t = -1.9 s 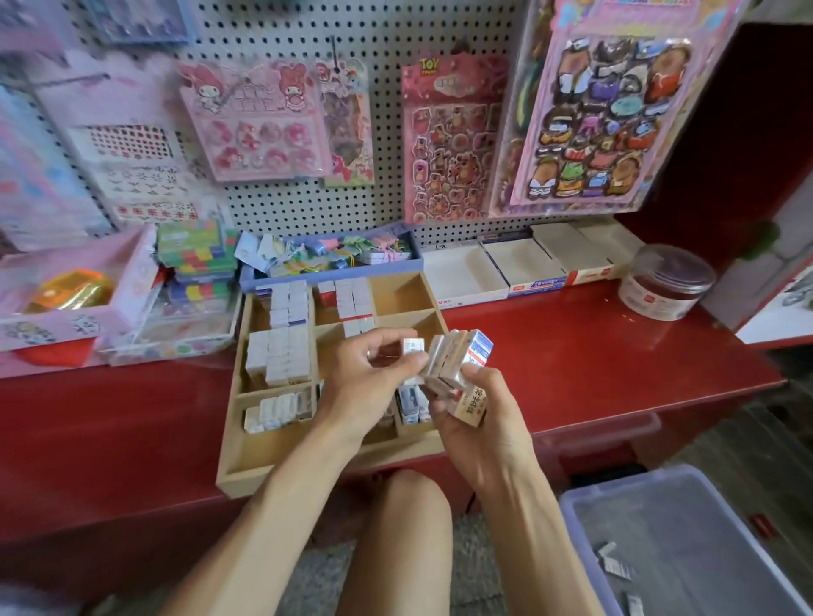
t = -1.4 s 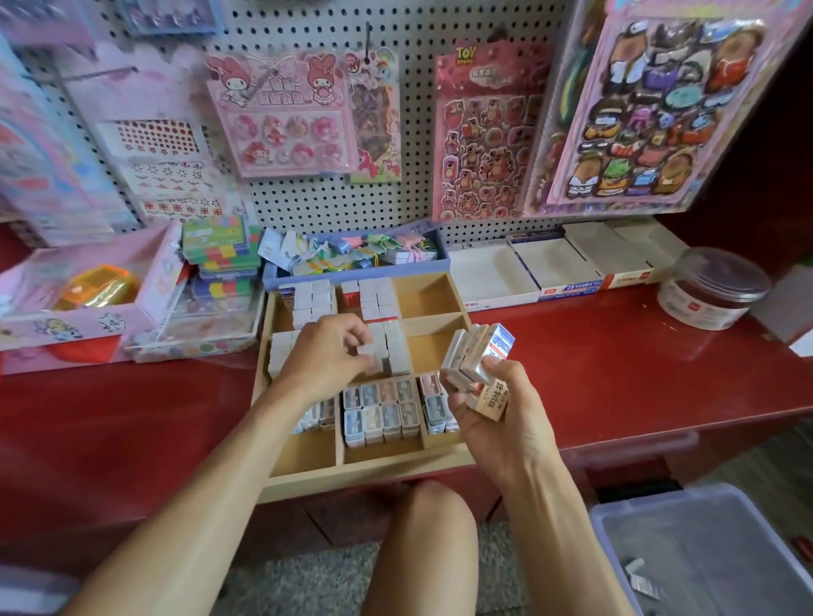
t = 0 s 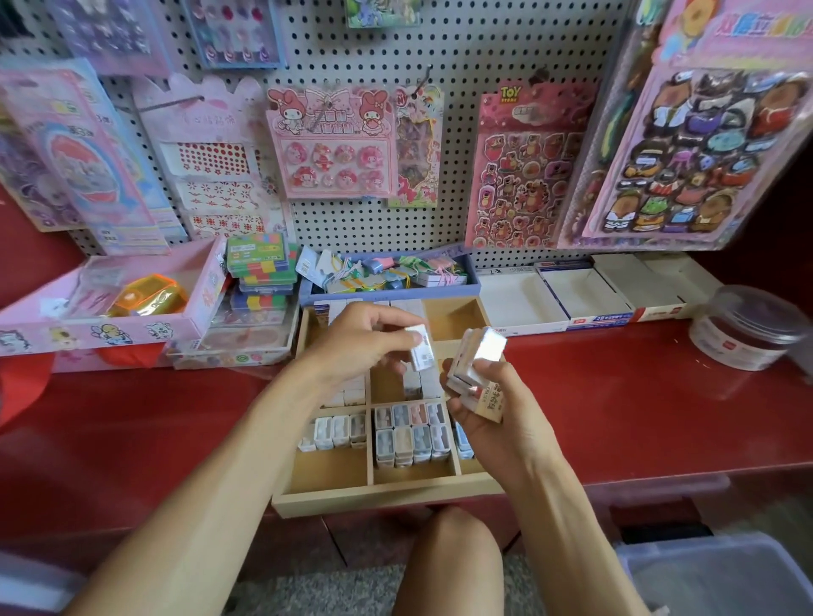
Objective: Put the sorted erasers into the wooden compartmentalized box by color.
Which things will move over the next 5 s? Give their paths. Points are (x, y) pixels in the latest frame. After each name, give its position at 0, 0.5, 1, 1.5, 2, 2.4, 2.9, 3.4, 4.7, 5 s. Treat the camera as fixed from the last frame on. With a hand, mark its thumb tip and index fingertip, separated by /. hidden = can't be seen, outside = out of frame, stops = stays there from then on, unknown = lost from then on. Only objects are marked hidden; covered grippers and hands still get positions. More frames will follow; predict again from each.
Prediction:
handful of assorted erasers: (476, 366) (500, 378) (503, 382) (497, 389) (472, 367) (470, 365) (438, 347) (412, 332) (402, 374) (404, 375)
white eraser: (419, 347) (410, 373) (413, 381) (412, 381) hidden hidden hidden hidden hidden hidden
blue and white eraser: hidden hidden hidden hidden (439, 355) (422, 355) (318, 313) (321, 308) (309, 304) (309, 304)
tan eraser: (486, 401) (510, 412) (514, 417) (511, 427) (480, 377) (449, 350) (421, 333) (395, 322) (301, 386) (309, 384)
left hand: (419, 340)/(429, 326) (413, 373)/(422, 365) (417, 380)/(425, 372) (416, 372)/(421, 367) (443, 345)/(447, 341) (421, 338)/(422, 334) (313, 311)/(319, 301) (322, 314)/(320, 303) (301, 392)/(304, 384) (315, 391)/(316, 384)
right hand: (458, 366)/(454, 351) (491, 377)/(472, 357) (501, 380)/(478, 365) (496, 396)/(474, 370) (428, 365)/(437, 355) (443, 358)/(447, 351) (418, 338)/(422, 333) (394, 323)/(396, 321) (378, 369)/(379, 365) (380, 368)/(382, 366)

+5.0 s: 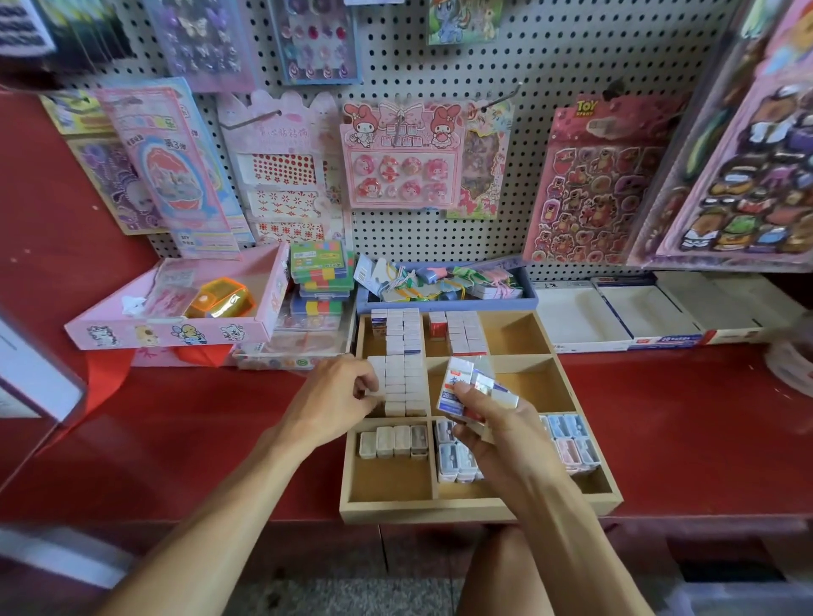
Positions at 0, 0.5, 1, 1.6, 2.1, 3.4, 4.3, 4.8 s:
handful of assorted erasers: (476, 391) (461, 389) (473, 366) (475, 362) (473, 364) (526, 371) (497, 360) hidden
blue and white eraser: (455, 386) (431, 392) (423, 375) (376, 319) (379, 323) hidden hidden hidden
red and white eraser: hidden hidden hidden (459, 370) (457, 370) (439, 322) stops
blue and white eraser: hidden hidden hidden hidden hidden (519, 363) (466, 350) (369, 332)
tan eraser: hidden hidden hidden hidden hidden (535, 381) (501, 366) (477, 363)
left hand: (376, 400)/(379, 393) (424, 371)/(431, 361) (414, 370)/(422, 354) (374, 325)/(375, 311) (377, 323)/(381, 319) (437, 320)/(444, 312) (459, 342)/(471, 326) (366, 328)/(370, 322)
right hand: (456, 383)/(450, 380) (426, 392)/(436, 380) (441, 365)/(439, 367) (452, 351)/(447, 357) (450, 361)/(449, 359) (519, 362)/(507, 356) (479, 339)/(472, 337) (478, 350)/(477, 353)

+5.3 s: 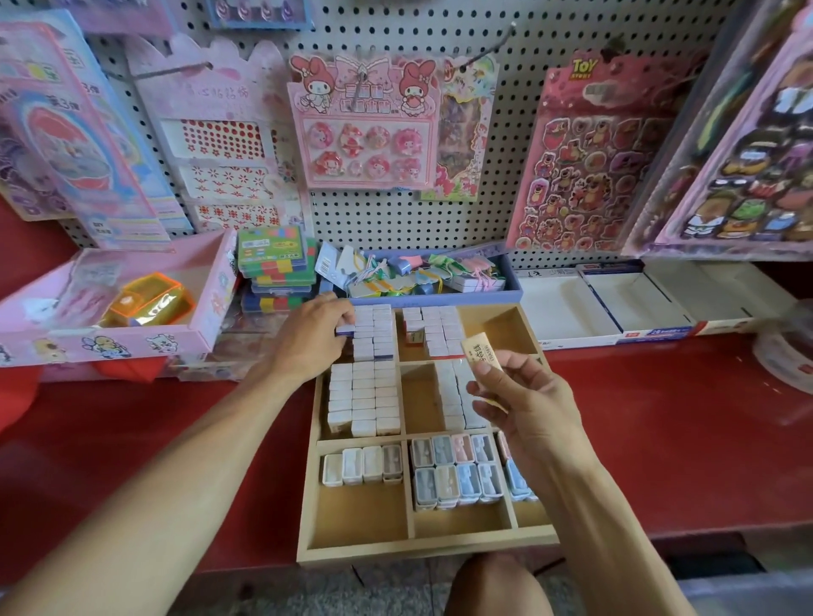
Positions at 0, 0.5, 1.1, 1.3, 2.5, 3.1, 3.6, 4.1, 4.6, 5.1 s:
tan eraser: (481, 357) (557, 392) outside outside outside outside (684, 450) (567, 378) (553, 378) (533, 385)
red and white eraser: hidden hidden outside outside outside (722, 564) (464, 366) (422, 321) (416, 330) (419, 329)
left hand: (338, 336)/(351, 324) (360, 320)/(367, 314) outside outside outside (723, 565)/(717, 549) (472, 372)/(468, 359) (424, 324)/(429, 310) (418, 337)/(423, 324) (416, 335)/(427, 318)
right hand: (475, 368)/(482, 361) (543, 399)/(550, 393) outside outside outside outside (670, 455)/(688, 461) (564, 382)/(564, 381) (549, 383)/(550, 381) (529, 391)/(532, 391)

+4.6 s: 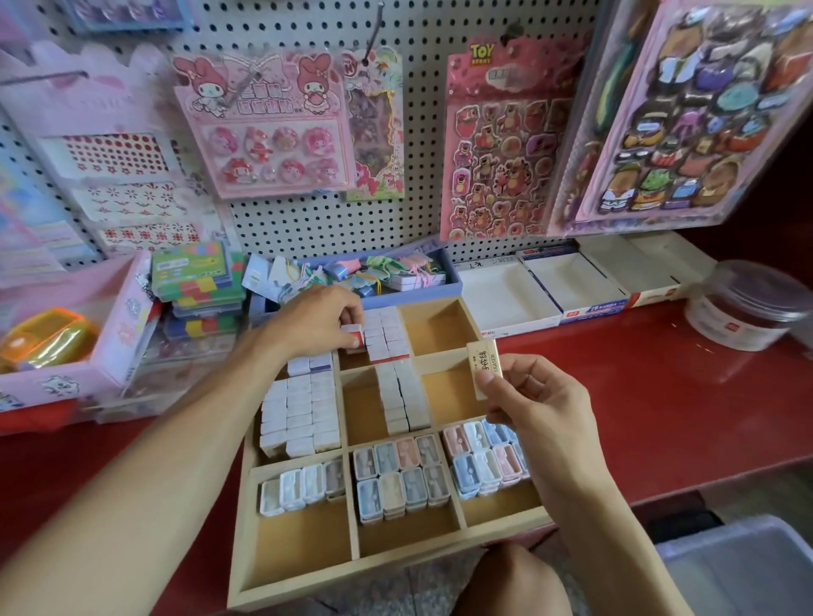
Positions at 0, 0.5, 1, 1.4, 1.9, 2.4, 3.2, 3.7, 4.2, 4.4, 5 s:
tan eraser: (484, 367) (464, 377) (367, 409) (248, 442) (266, 445) hidden hidden hidden hidden hidden hidden
red and white eraser: (353, 335) (357, 334) (348, 344) (338, 354) (338, 354) (338, 354) hidden hidden hidden hidden hidden
left hand: (357, 342)/(360, 328) (356, 340)/(365, 322) (365, 397)/(374, 373) (253, 440)/(263, 420) (271, 450)/(278, 442) (287, 420)/(287, 414) outside outside outside outside outside
right hand: (480, 373)/(481, 370) (461, 384)/(464, 383) (371, 413)/(368, 413) (485, 409)/(476, 392) (538, 391)/(527, 386) (601, 431)/(593, 420) outside outside outside outside outside

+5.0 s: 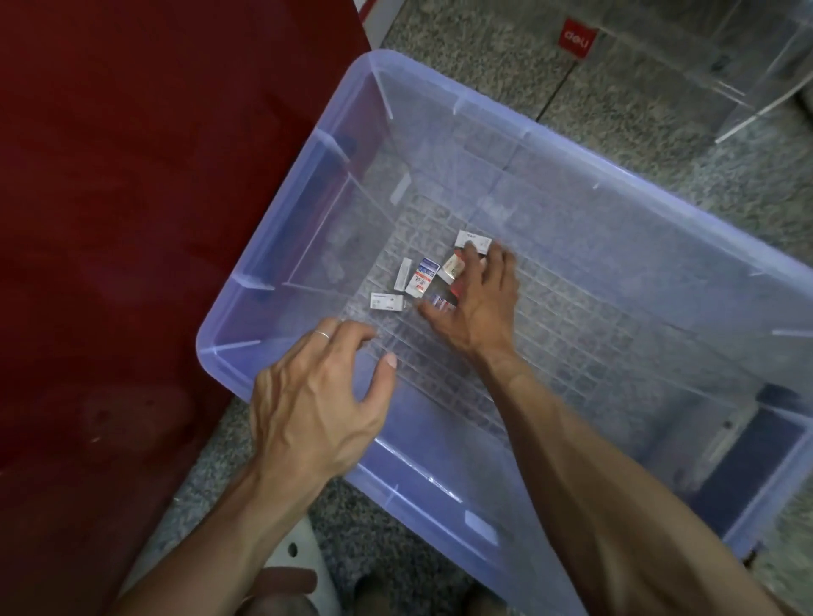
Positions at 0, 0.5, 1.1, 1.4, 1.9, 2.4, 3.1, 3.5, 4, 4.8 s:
handful of assorted erasers: (447, 273) (404, 291) (421, 289) (420, 293) (420, 298) (385, 304) (454, 342) (316, 613) hidden hidden
blue and white eraser: (422, 278) hidden hidden hidden hidden hidden (429, 370) outside hidden hidden
white eraser: hidden hidden hidden hidden hidden hidden (457, 294) (319, 518) hidden hidden
red and white eraser: (453, 265) hidden hidden hidden hidden hidden (483, 319) (427, 481) hidden hidden
left hand: (391, 355)/(372, 338) (354, 338)/(343, 320) (352, 336)/(343, 331) (351, 336)/(343, 336) (348, 338)/(343, 336) (343, 340)/(339, 342) (338, 330)/(339, 321) outside unknown
right hand: (419, 297)/(472, 244) (391, 337)/(395, 308) (410, 309)/(404, 281) (408, 293)/(413, 277) (407, 289)/(414, 277) (376, 303)/(386, 290) (431, 302)/(446, 324) (258, 509)/(275, 605) unknown

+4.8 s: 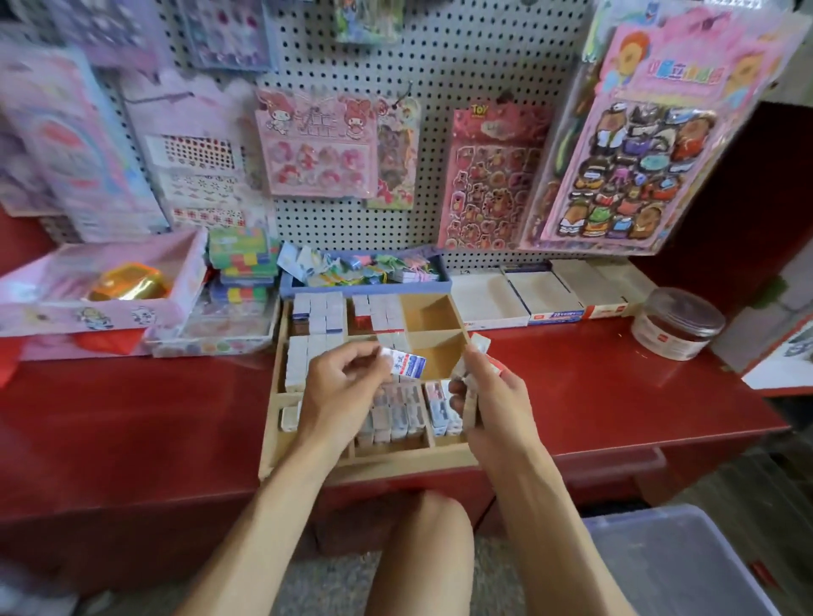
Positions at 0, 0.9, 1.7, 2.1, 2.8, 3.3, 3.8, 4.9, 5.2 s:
handful of assorted erasers: (475, 372) (418, 347) (399, 346) (435, 353) (442, 359) (447, 361) (453, 382) hidden hidden
blue and white eraser: (404, 363) (294, 306) hidden hidden hidden hidden hidden hidden hidden
white eraser: (478, 345) (412, 321) (387, 324) (369, 318) (370, 331) hidden hidden hidden hidden
white eraser: hidden hidden (393, 344) (426, 343) (425, 353) (381, 319) (370, 344) stops
red and white eraser: (495, 366) (435, 336) (414, 336) (448, 344) (457, 356) (460, 349) hidden (356, 311) (361, 312)
tan eraser: (470, 406) (427, 381) (417, 379) hidden hidden hidden hidden (420, 361) (424, 356)
left hand: (386, 358)/(389, 347) (291, 300)/(296, 301) (381, 311)/(387, 308) (366, 311)/(380, 299) (374, 330)/(376, 320) (377, 330)/(391, 316) (369, 343)/(374, 331) (353, 308)/(358, 295) (359, 315)/(364, 307)
right hand: (463, 348)/(460, 366) (406, 328)/(402, 337) (379, 331)/(376, 342) (418, 330)/(417, 343) (427, 346)/(428, 354) (436, 326)/(426, 348) (451, 353)/(437, 360) (422, 369)/(425, 341) (429, 359)/(433, 354)

